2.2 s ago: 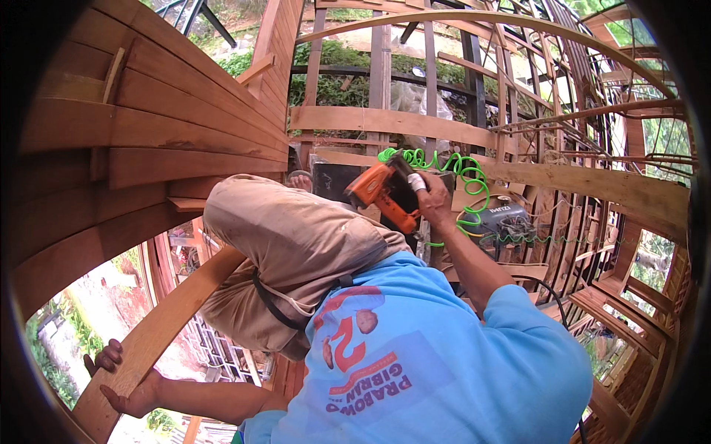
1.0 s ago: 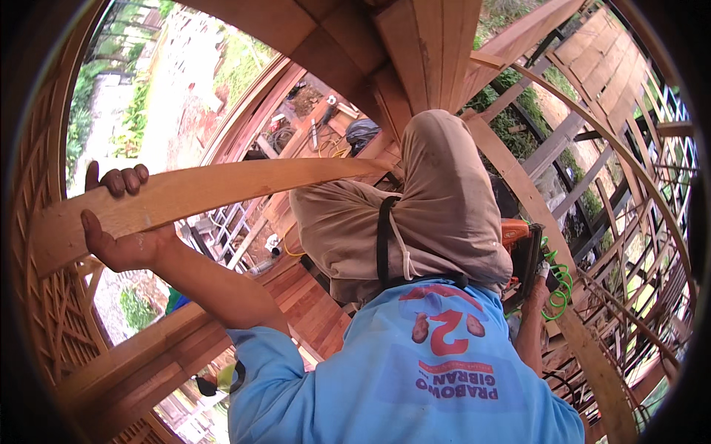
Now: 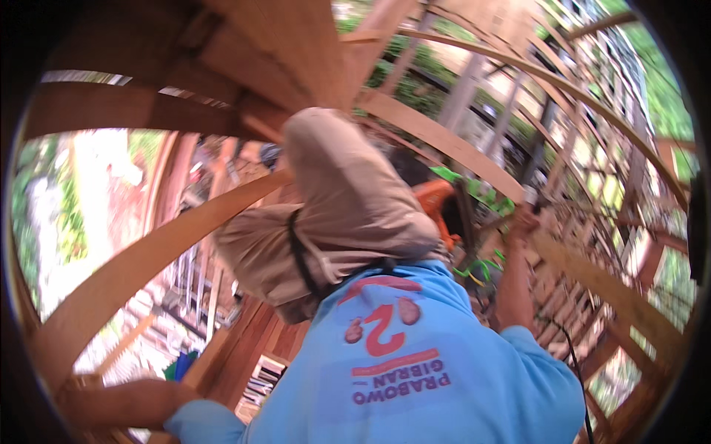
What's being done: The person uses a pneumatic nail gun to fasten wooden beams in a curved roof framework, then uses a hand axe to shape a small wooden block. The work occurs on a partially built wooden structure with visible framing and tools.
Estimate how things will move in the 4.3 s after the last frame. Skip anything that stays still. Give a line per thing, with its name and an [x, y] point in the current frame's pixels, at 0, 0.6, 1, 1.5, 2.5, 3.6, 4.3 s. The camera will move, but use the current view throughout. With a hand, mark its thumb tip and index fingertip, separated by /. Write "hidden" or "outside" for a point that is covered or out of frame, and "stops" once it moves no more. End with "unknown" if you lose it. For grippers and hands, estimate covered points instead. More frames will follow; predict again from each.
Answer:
long wooden plank: [150, 253] [100, 342] [67, 353] [91, 293] [143, 283] [177, 297] [190, 284]
hand axe with wooden handle: [513, 215] [404, 198] [241, 214] [58, 184] [205, 247] [198, 310] [206, 280]
right hand: [522, 193]/[524, 196] [395, 119]/[377, 113] [254, 256]/[225, 149] [99, 264]/[50, 179] [193, 265]/[181, 199] [238, 323]/[170, 317] [211, 310]/[188, 259]

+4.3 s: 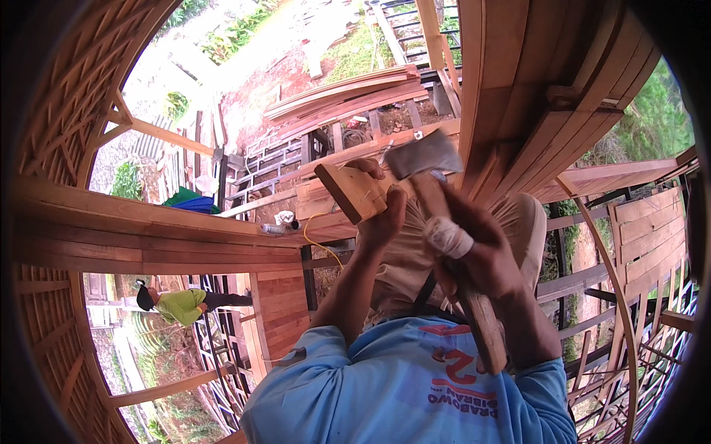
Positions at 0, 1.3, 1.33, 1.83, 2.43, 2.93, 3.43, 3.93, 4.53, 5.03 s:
long wooden plank: [359, 191] [354, 200] [353, 200] [353, 200] [360, 206] [354, 212] [343, 216] [357, 210] [362, 217] [368, 214]
hand axe with wooden handle: [442, 216] [429, 214] [434, 206] [432, 206] [433, 212] [432, 233] [411, 248] [417, 237] [433, 234] [458, 248]
left hand: [395, 190]/[382, 176] [391, 198]/[386, 190] [389, 197]/[389, 194] [391, 189]/[377, 178] [388, 201]/[374, 184] [414, 211]/[400, 187] [413, 214]/[392, 188] [407, 216]/[377, 185] [398, 217]/[374, 188] [397, 209]/[375, 189]
right hand: [437, 237]/[428, 187] [421, 260]/[426, 191] [422, 260]/[433, 187] [423, 260]/[430, 187] [422, 254]/[432, 187] [439, 243]/[412, 205] [419, 288]/[397, 227] [434, 277]/[411, 219] [441, 251]/[421, 209] [440, 304]/[430, 240]

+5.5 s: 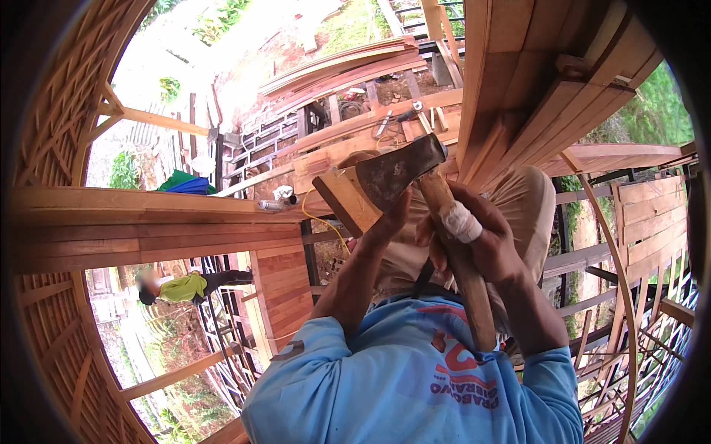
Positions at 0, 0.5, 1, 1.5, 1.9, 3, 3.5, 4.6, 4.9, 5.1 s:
long wooden plank: [349, 198] [343, 201] [337, 201] [364, 194] [360, 199] [367, 189] [368, 187] [356, 182] [357, 177] [367, 177]
hand axe with wooden handle: [439, 205] [427, 210] [423, 209] [466, 192] [427, 164] [434, 219] [457, 210] [443, 191] [418, 203] [433, 239]
left hand: [428, 185]/[408, 155] [436, 185]/[415, 152] [433, 186]/[409, 151] [406, 185]/[374, 163] [409, 191]/[380, 167] [425, 183]/[395, 161] [401, 178]/[376, 157] [408, 175]/[392, 165] [419, 174]/[386, 159] [419, 178]/[389, 161]
right hand: [458, 208]/[428, 187] [443, 219]/[411, 206] [436, 230]/[408, 204] [455, 239]/[449, 177] [458, 233]/[435, 163] [447, 240]/[442, 203] [444, 233]/[436, 216] [429, 247]/[437, 196] [439, 228]/[439, 192] [434, 242]/[438, 204]

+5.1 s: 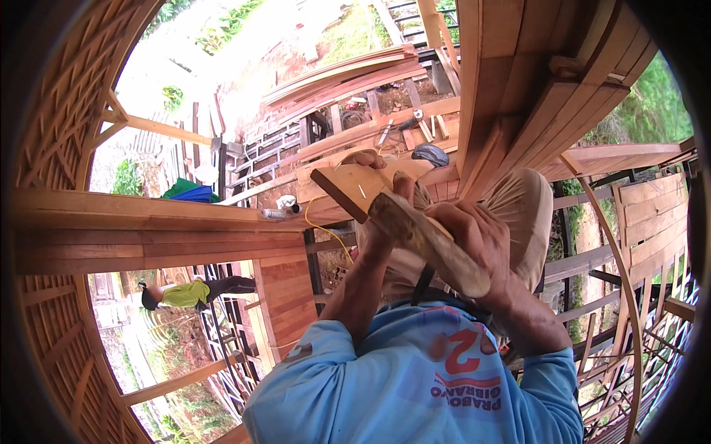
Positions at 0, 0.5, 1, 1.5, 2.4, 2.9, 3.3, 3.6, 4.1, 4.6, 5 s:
long wooden plank: [364, 184] [367, 204] [373, 196] [364, 200] [370, 201] [365, 207] [369, 208] [358, 215] [363, 214] [359, 217] [375, 205]
hand axe with wooden handle: [428, 242] [434, 191] [452, 207] [437, 220] [444, 216] [429, 207] [445, 211] [426, 226] [439, 225] [445, 202] [425, 235]
left hand: [415, 185]/[385, 169] [410, 186]/[380, 171] [409, 186]/[381, 169] [402, 187]/[375, 168] [404, 193]/[377, 171] [409, 199]/[380, 177] [408, 201]/[379, 177] [404, 215]/[376, 181] [410, 220]/[373, 180] [424, 210]/[391, 181] [413, 208]/[382, 183]
right hand: [430, 245]/[432, 207] [465, 223]/[458, 197] [442, 231]/[439, 221] [433, 239]/[419, 239] [439, 229]/[427, 232] [440, 250]/[446, 214] [445, 225]/[431, 227] [428, 241]/[418, 246] [447, 253]/[418, 240] [444, 258]/[451, 222] [453, 252]/[458, 235]

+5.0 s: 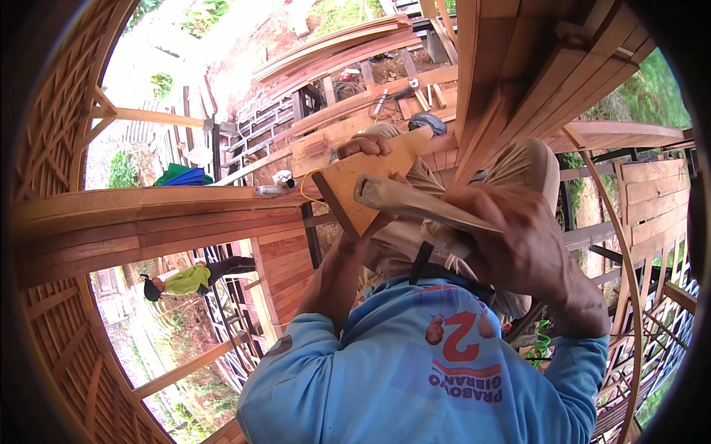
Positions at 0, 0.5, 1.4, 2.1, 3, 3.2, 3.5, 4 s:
long wooden plank: [367, 175] [369, 178] [352, 179] [346, 177] [344, 182] [349, 181] [340, 184] [348, 182]
hand axe with wooden handle: [422, 208] [427, 194] [415, 208] [430, 196] [418, 204] [431, 192] [429, 178] [420, 188]
left hand: [409, 178]/[373, 152] [414, 183]/[373, 151] [402, 182]/[356, 151] [407, 179]/[355, 150] [404, 173]/[356, 150] [396, 170]/[360, 142] [399, 172]/[359, 146] [410, 175]/[364, 151]
right hand: [455, 226]/[460, 208] [461, 231]/[461, 201] [426, 206]/[412, 227] [428, 244]/[412, 214] [423, 201]/[408, 224] [430, 195]/[414, 213] [429, 240]/[433, 193] [443, 233]/[437, 199]

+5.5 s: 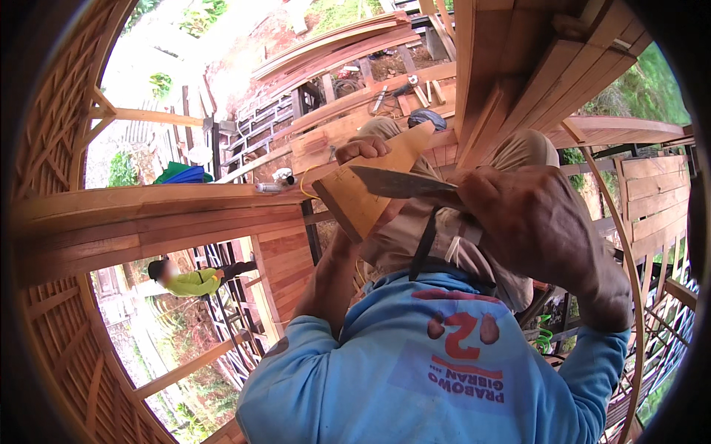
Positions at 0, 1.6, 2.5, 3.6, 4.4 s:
long wooden plank: [364, 189] [366, 172] [360, 178] [372, 194] [350, 184]
hand axe with wooden handle: [417, 186] [431, 224] [424, 231] [422, 197] [414, 223]
left hand: [413, 200]/[374, 155] [416, 177]/[370, 146] [400, 185]/[359, 146] [409, 179]/[393, 156] [413, 186]/[387, 157]
right hand: [474, 207]/[474, 195] [434, 245]/[435, 204] [443, 248]/[419, 262] [424, 199]/[407, 219] [436, 271]/[407, 258]

